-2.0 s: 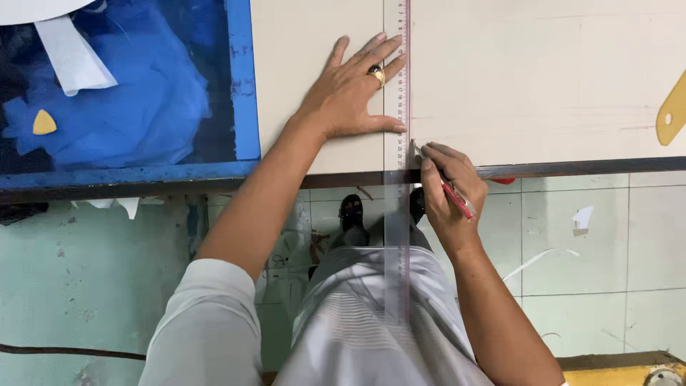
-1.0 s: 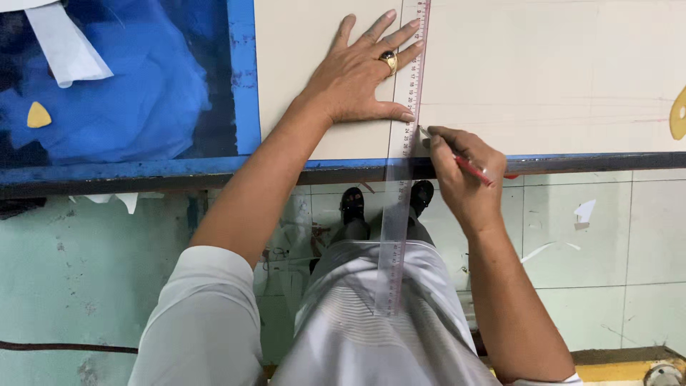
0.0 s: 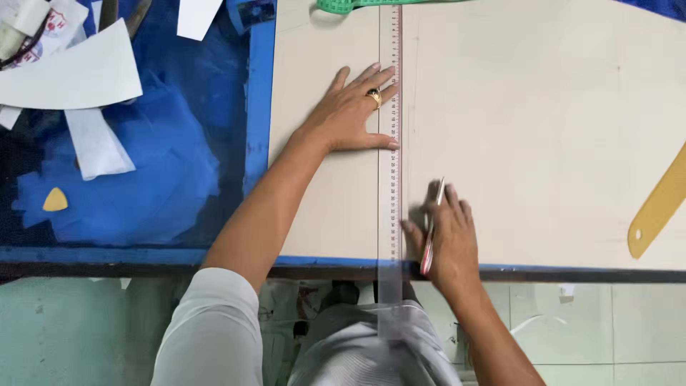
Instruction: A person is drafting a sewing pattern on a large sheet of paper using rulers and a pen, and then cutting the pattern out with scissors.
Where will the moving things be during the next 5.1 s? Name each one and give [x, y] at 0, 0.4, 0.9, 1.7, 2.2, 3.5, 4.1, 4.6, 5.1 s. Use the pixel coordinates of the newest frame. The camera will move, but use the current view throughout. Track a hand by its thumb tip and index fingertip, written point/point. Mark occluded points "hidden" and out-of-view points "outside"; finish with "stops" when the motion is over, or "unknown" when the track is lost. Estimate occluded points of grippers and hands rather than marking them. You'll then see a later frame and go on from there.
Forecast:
clear plastic straight ruler: [390, 161] [390, 143] stops
red pen: [432, 228] [438, 226] [437, 144] [426, 143] [424, 143] [436, 63] [443, 33] [441, 36] [449, 30]
left hand: [396, 148]/[399, 84] [398, 135]/[403, 74] [402, 139]/[406, 77] [400, 138]/[406, 76] [399, 138]/[405, 75] [403, 137]/[398, 84] [394, 136]/[402, 76] stops
right hand: [405, 225]/[425, 210] [411, 219]/[428, 208] [423, 126]/[423, 119] [416, 121]/[416, 121] [413, 121]/[415, 122] [422, 50]/[421, 52] [432, 19]/[427, 21] [430, 22]/[425, 23] [436, 20]/[428, 23]

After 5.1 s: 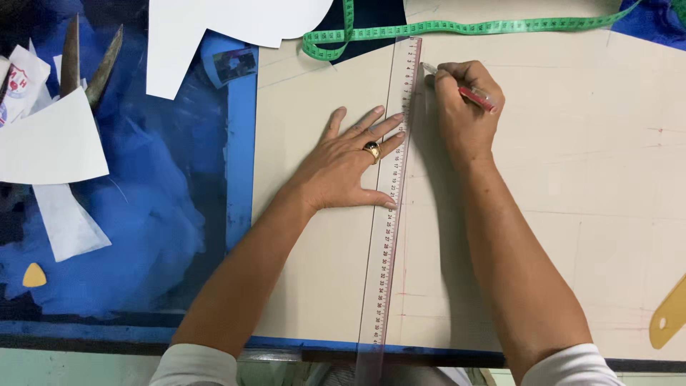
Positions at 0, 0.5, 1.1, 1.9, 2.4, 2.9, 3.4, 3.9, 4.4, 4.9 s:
clear plastic straight ruler: [386, 212] [385, 211] [385, 212] [384, 212] [383, 214] [357, 247] [347, 241] [386, 268] [392, 277] [392, 286]
red pen: [461, 89] [469, 91] [458, 93] [453, 89] [493, 170] outside outside outside [440, 381] [448, 357]
left hand: [394, 206]/[405, 134] [392, 206]/[403, 135] [392, 206]/[403, 135] [392, 208]/[402, 136] [397, 211]/[404, 138] [359, 271]/[335, 240] [358, 284]/[335, 248] [393, 341]/[396, 290] [386, 361]/[397, 300] [387, 365]/[399, 305]
right hand: [445, 78]/[436, 78] [454, 77]/[446, 76] [444, 79]/[439, 75] [438, 73]/[433, 71] [470, 160]/[469, 158] outside/[430, 381] outside outside/[430, 383] [419, 357]/[415, 347] [418, 337]/[413, 325]

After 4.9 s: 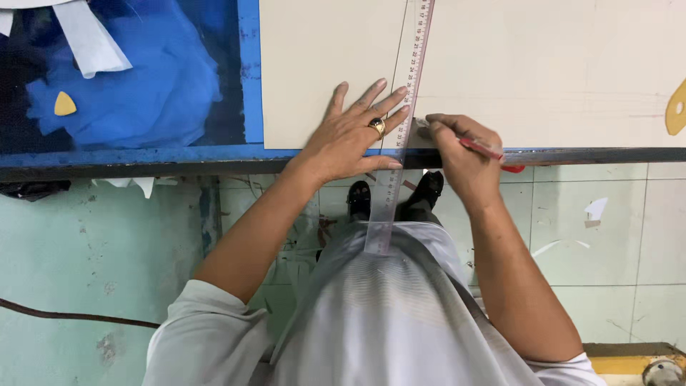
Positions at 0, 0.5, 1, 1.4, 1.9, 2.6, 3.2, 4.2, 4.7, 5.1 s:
clear plastic straight ruler: [404, 86] [406, 84] [393, 67] [381, 83] [355, 72] [442, 24] [627, 28] [474, 72] [303, 65] [183, 42]
red pen: [461, 140] [458, 152] [501, 240] [623, 181] outside outside outside [634, 79] [378, 118] [244, 52]
yellow French curve ruler: [676, 108] [676, 108] [676, 108] [676, 108] outside outside outside stops
left hand: [402, 170]/[411, 110] [402, 170]/[409, 112] [396, 133]/[390, 109] [394, 118]/[374, 84] [374, 117]/[350, 99] [502, 76]/[487, 62] outside [573, 149]/[565, 143] [327, 96]/[308, 80] [175, 99]/[162, 91]
right hand: [431, 123]/[426, 120] [427, 132]/[423, 131] [466, 219]/[462, 212] [592, 144]/[589, 132] [677, 94]/outside outside outside [593, 103]/[597, 74] [354, 143]/[349, 122] [252, 57]/[245, 47]

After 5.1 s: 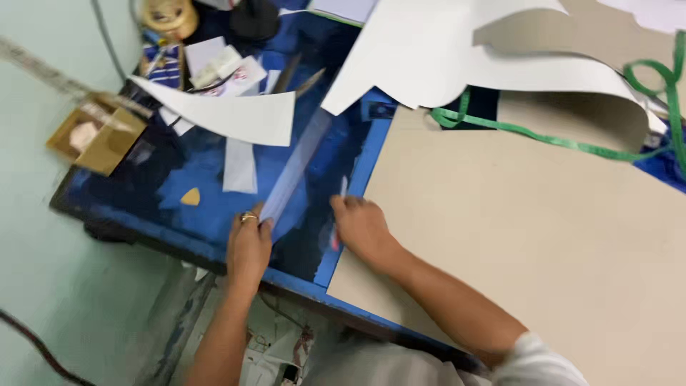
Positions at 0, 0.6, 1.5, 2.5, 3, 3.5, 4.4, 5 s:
clear plastic straight ruler: [289, 177] [292, 158] [292, 158] [292, 158] hidden hidden hidden hidden
red pen: [339, 214] [339, 176] [339, 176] hidden hidden hidden hidden hidden
green measuring tape: [579, 147] [579, 147] [579, 147] [534, 9] [443, 57] hidden hidden hidden
blue-handled scissors: [659, 141] [659, 141] [659, 141] [663, 143] [661, 152] [677, 275] outside outside
large beige pattern paper: [525, 252] [546, 277] [534, 252] [517, 255] stops
left hand: [269, 221]/[262, 209] [373, 188]/[376, 179] [543, 262]/[531, 242] [479, 19]/[471, 21] [421, 59]/[393, 72] [596, 250]/[604, 242] outside outside
right hand: [340, 216]/[338, 207] [361, 217]/[358, 208] [636, 323]/[630, 313] outside outside unknown

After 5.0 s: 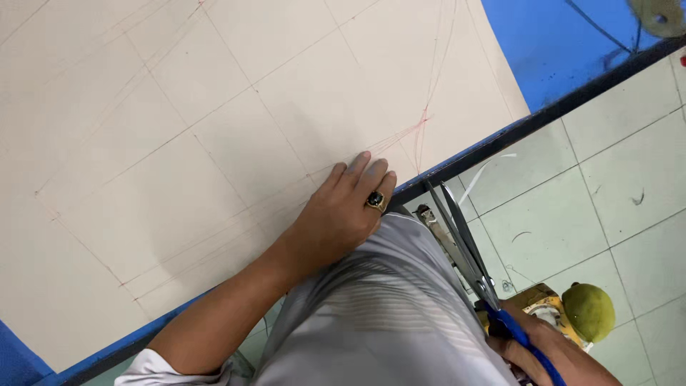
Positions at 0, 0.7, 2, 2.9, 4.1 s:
blue-handled scissors: [488, 292] [461, 256] [447, 252] [428, 259] [392, 267]
left hand: [380, 197]/[390, 179] [394, 197]/[388, 176] [393, 190]/[386, 177] stops
right hand: [494, 338]/[481, 304] [462, 291]/[463, 288] [445, 289]/[443, 277] [421, 294]/[418, 289] [379, 305]/[369, 295]

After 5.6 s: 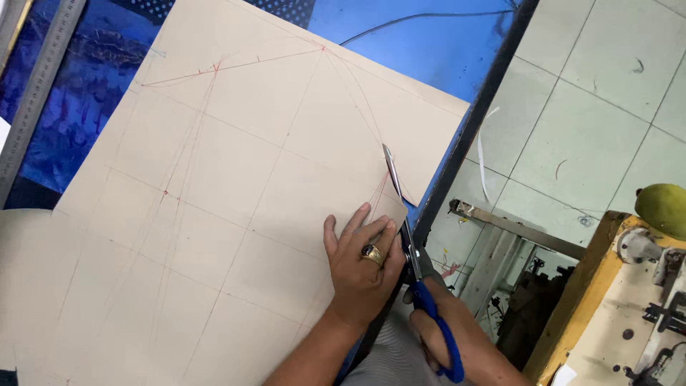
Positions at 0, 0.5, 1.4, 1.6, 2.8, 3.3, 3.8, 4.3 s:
blue-handled scissors: [415, 268] [408, 247] [410, 230] [411, 230] [419, 204] [416, 189] [415, 171] [416, 151]
left hand: [395, 237]/[397, 231] [394, 237]/[395, 234] [393, 237]/[393, 234] [395, 238]/[395, 235] [322, 81]/[315, 50] stops
right hand: [415, 314]/[405, 306] [404, 299]/[401, 293] [406, 277]/[404, 277] [411, 280]/[405, 276] [420, 248]/[414, 249] [425, 232]/[423, 236] [427, 214]/[417, 218] [428, 195]/[427, 201]

